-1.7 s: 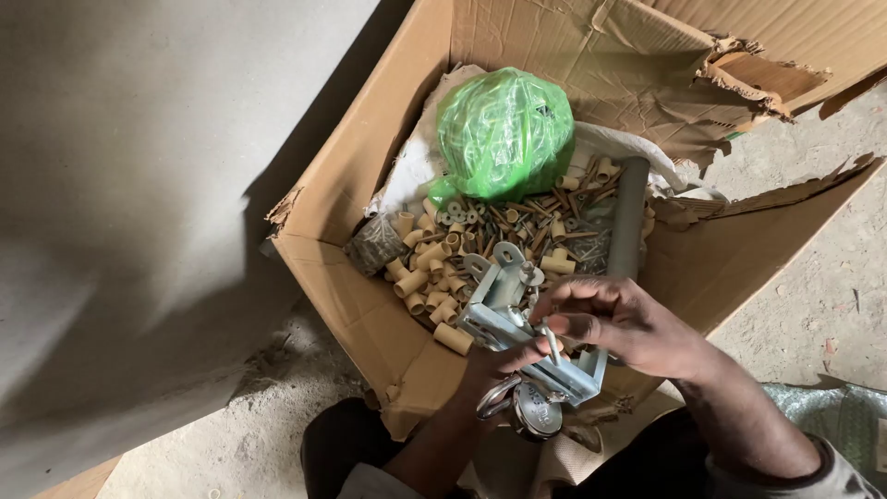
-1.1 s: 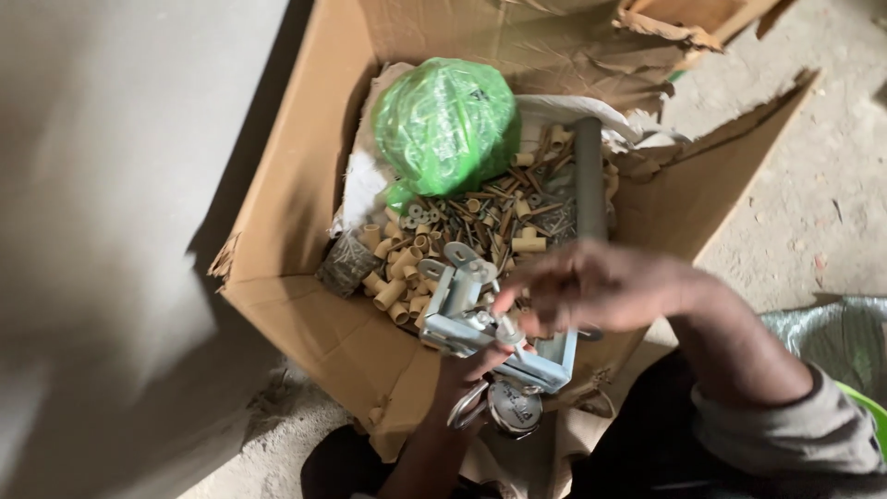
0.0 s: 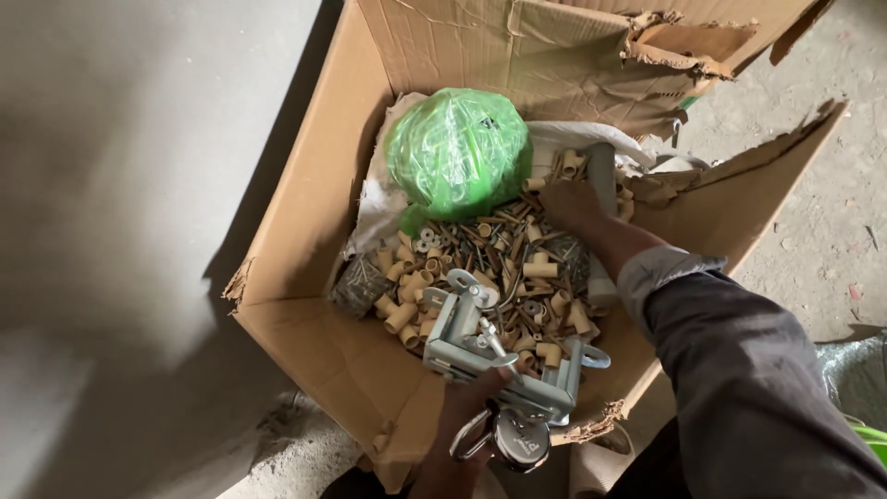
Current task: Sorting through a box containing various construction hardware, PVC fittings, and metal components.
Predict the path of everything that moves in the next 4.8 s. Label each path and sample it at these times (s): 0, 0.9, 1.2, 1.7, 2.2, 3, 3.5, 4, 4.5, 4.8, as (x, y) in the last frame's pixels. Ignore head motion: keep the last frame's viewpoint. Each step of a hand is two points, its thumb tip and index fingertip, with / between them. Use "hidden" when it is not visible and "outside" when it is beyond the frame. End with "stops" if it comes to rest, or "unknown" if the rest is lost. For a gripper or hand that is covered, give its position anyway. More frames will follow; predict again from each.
bunch of metal brackets with padlock: (496, 369) (507, 366) (495, 370) (521, 367) (511, 366) (501, 367) (505, 365) stops
U-bolt with nuts and washers: (493, 341) (514, 337) (504, 340) (543, 344) (529, 342) (526, 352) (533, 352) stops
flat metal washer: hidden hidden hidden (509, 288) (522, 319) (526, 352) (527, 366) (536, 377) (541, 371) (539, 370)
left hand: (503, 369)/(511, 360) (502, 372)/(526, 362) (501, 372)/(515, 355) (532, 365)/(537, 353) (522, 361)/(528, 351) (513, 364)/(522, 344) stops
right hand: (551, 207)/(555, 207) (535, 220)/(544, 215) (546, 216)/(546, 215) (544, 304)/(531, 294) (551, 327)/(549, 311) (562, 359)/(548, 345) (564, 382)/(532, 351) (543, 406)/(520, 371) (571, 244)/(570, 242) (568, 274)/(523, 249)

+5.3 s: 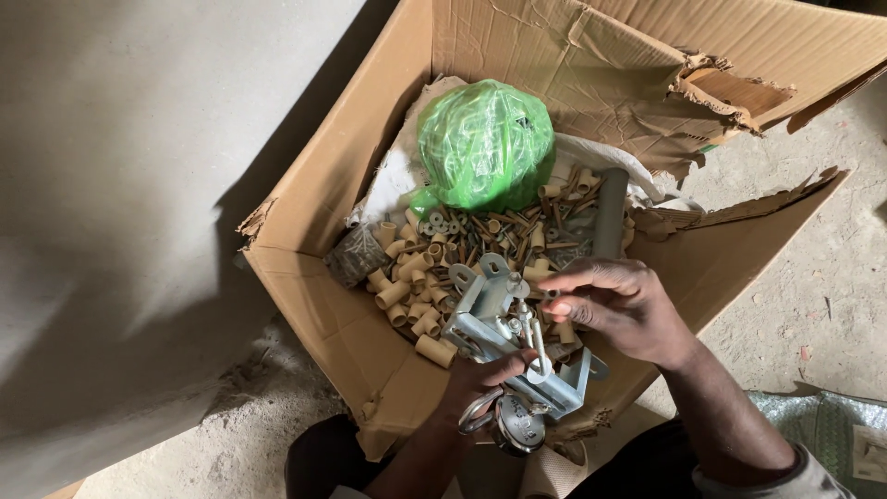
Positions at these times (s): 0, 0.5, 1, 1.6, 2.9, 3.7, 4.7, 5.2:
right hand: (564, 309)/(548, 286) (550, 335)/(534, 311) (545, 341)/(520, 323) (552, 320)/(538, 327) (548, 322)/(532, 321) (550, 334)/(534, 327) (571, 306)/(539, 310) (565, 317)/(550, 315)

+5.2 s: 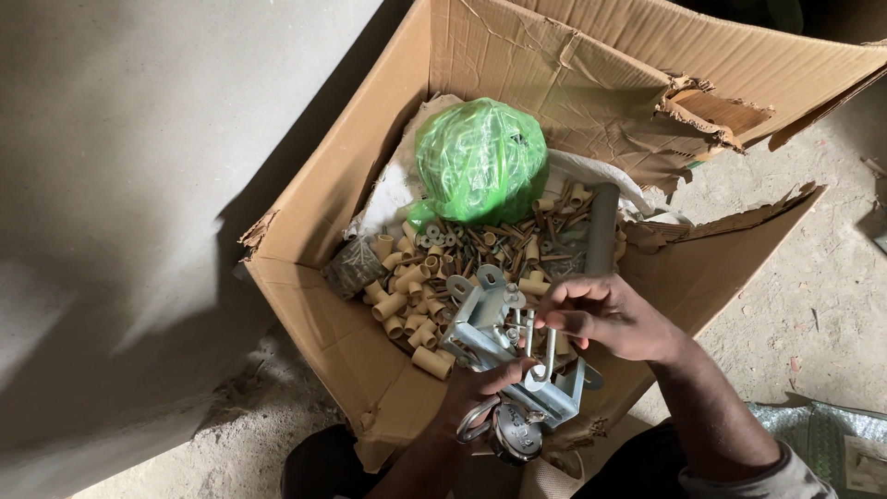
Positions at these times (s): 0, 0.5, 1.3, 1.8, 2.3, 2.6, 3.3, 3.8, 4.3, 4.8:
right hand: (561, 325)/(547, 323) (569, 340)/(551, 327) (570, 340)/(588, 335) (579, 307)/(574, 320) (580, 347)/(568, 331) (577, 345)/(561, 335) (578, 360)/(552, 333) (574, 337)/(567, 340) (574, 333)/(582, 358) (579, 346)/(555, 324)

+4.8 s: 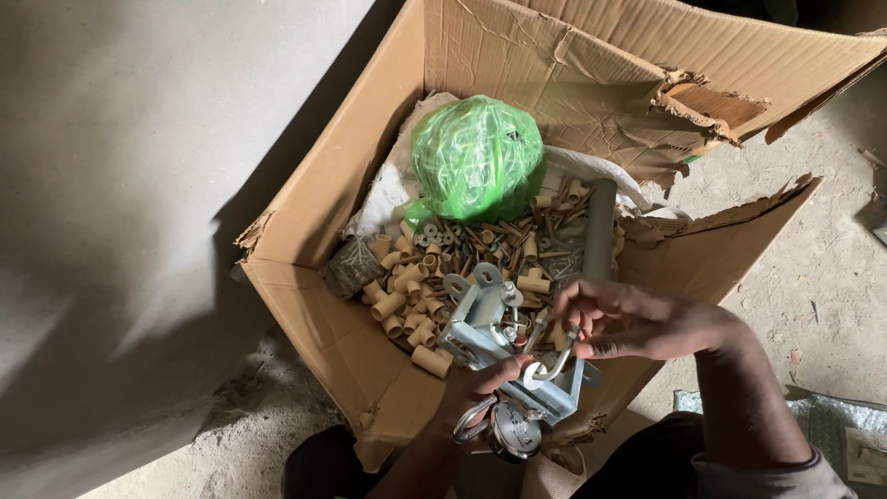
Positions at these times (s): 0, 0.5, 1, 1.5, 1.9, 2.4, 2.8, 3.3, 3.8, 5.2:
U-bolt with nuts and washers: (553, 356) (550, 351) (547, 352) (538, 352) (560, 280) (517, 302) (508, 309) (492, 309) (486, 311) (494, 303)
flat metal washer: (535, 374) (536, 372) (536, 370) (533, 355) (550, 273) hidden hidden hidden hidden hidden
left hand: (511, 365)/(526, 358) (511, 363)/(523, 348) (509, 362)/(531, 356) (504, 355)/(526, 349) (497, 347)/(514, 345) (473, 348)/(492, 336) (473, 347)/(483, 337) (474, 350)/(489, 340) (471, 354)/(493, 331) (469, 354)/(490, 332)
right hand: (577, 344)/(554, 323) (583, 350)/(561, 346) (558, 342)/(552, 327) (559, 375)/(546, 363) (575, 310)/(559, 291) (521, 326)/(514, 319) (525, 325)/(541, 322) (517, 323)/(528, 320) (523, 326)/(529, 327) (512, 347)/(508, 328)

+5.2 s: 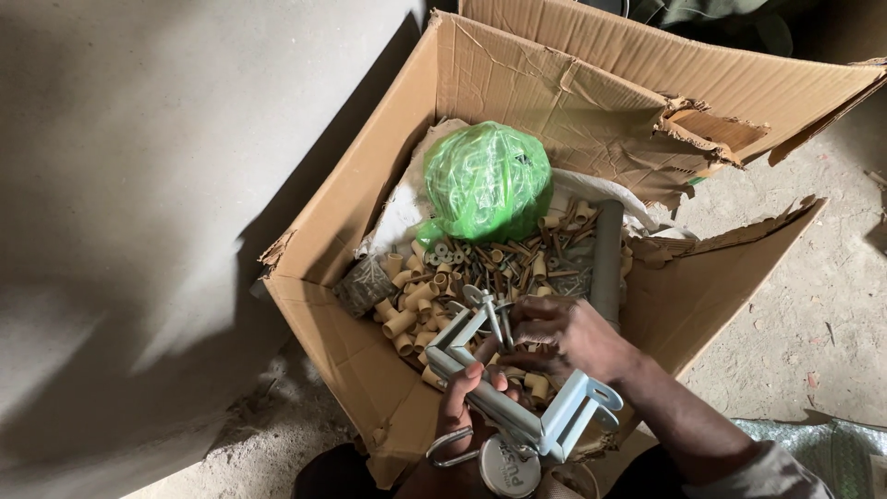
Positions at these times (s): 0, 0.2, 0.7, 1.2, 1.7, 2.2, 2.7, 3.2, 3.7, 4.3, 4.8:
bunch of metal brackets with padlock: (504, 398) (506, 401) (511, 401) (509, 399) (513, 402) (512, 403) (521, 422) (532, 419) (523, 432) (534, 438) (519, 415)
U-bolt with nuts and washers: (496, 320) (505, 317) (514, 303) (548, 302) (535, 328) (498, 342) hidden hidden hidden hidden hidden
plain steel U-bolt: hidden hidden hidden hidden hidden hidden hidden hidden (454, 292) (556, 370) (531, 359)
left hand: (473, 370)/(494, 349) (478, 372)/(495, 339) (485, 373)/(504, 350) (489, 412)/(491, 377) (492, 401)/(504, 369) (484, 377)/(508, 356) (499, 389)/(522, 385) (510, 392)/(540, 400) (503, 407)/(542, 415) (523, 408)/(543, 406) (518, 429)/(549, 421)
right hand: (514, 363)/(511, 345) (518, 345)/(513, 332) (538, 321)/(535, 310) (560, 314)/(562, 307) (550, 346)/(547, 317) (566, 296)/(556, 289) (506, 293)/(500, 285) (484, 280)/(442, 286) (461, 285)/(463, 280) (586, 365)/(580, 348) (548, 380)/(546, 355)

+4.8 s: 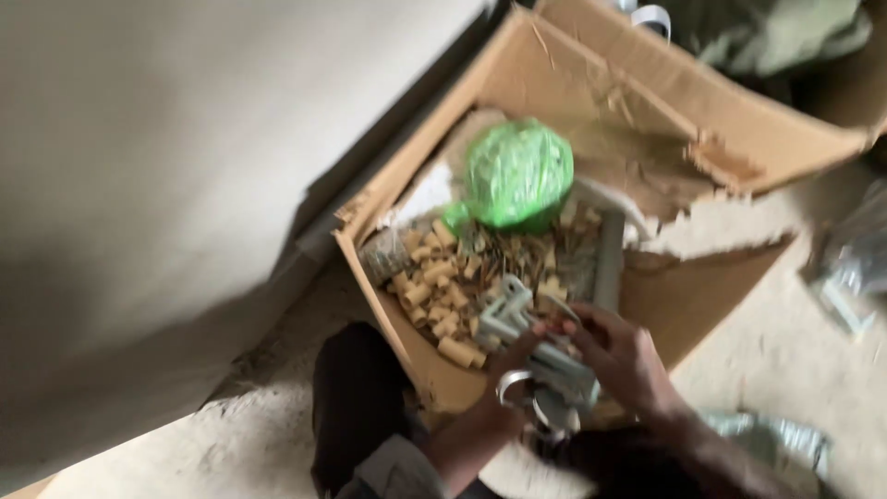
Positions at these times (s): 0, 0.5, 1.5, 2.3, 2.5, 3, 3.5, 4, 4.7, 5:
bunch of metal brackets with padlock: (541, 355) (511, 360) (542, 352) (550, 356) (552, 355) (558, 353) (573, 355) (575, 362) (560, 352) (556, 350)
plain steel U-bolt: (557, 310) (521, 322) (563, 321) (572, 328) (574, 327) (581, 325) (602, 330) (599, 336) (574, 325) (570, 324)
left hand: (542, 365)/(564, 365) (500, 335)/(512, 346) (553, 332)/(548, 341) (562, 335)/(547, 343) (562, 334)/(544, 339) (569, 336)/(558, 337) (587, 343)/(568, 339) (588, 347)/(572, 349) (566, 334)/(569, 348) (560, 334)/(565, 350)
right hand: (573, 330)/(570, 311) (523, 248)/(518, 235) (518, 248)/(513, 242) (517, 246)/(514, 247) (519, 246)/(516, 242) (579, 272)/(564, 237) (550, 283)/(546, 274) (547, 299)/(543, 292) (565, 278)/(534, 253) (582, 276)/(588, 281)

